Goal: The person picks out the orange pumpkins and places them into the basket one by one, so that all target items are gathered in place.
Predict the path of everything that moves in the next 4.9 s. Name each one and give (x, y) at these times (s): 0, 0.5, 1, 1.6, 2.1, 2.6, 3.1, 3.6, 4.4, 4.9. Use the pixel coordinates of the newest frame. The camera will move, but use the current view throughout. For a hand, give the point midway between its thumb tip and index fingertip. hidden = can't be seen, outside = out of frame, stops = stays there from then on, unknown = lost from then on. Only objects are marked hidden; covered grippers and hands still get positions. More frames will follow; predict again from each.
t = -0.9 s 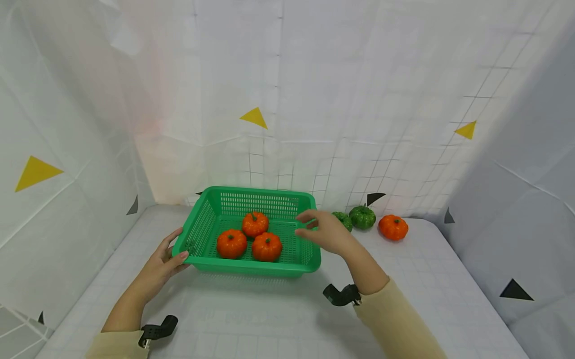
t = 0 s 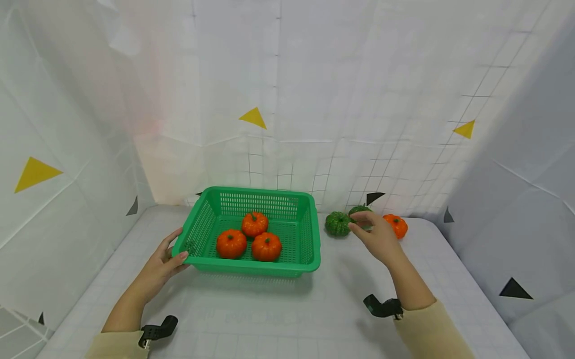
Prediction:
small orange pumpkin: (395, 226) (395, 226) (395, 226) (392, 227) (392, 227) (391, 226) (394, 228) (393, 230) (377, 228) (356, 218)
right hand: (355, 221) (384, 222) (399, 225) (407, 225) (406, 224) (405, 224) (408, 226) (407, 226) (390, 224) (369, 214)

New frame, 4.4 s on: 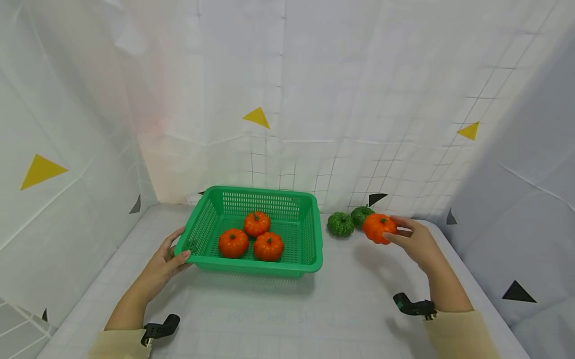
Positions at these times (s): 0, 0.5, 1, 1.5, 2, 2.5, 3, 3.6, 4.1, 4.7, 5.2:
small orange pumpkin: (380, 228) (360, 218) (326, 212) (300, 213) (291, 216) (287, 222) (286, 225) (289, 227) stops
right hand: (393, 225) (372, 215) (336, 208) (309, 207) (297, 210) (292, 215) (291, 219) (294, 219) (293, 222) (293, 222) (298, 215)

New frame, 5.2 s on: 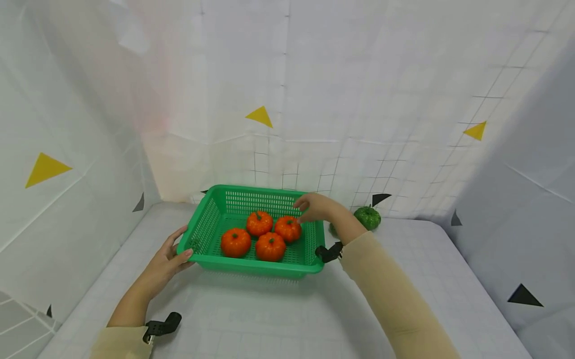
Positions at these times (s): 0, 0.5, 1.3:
right hand: (301, 215) (315, 218) (342, 228)

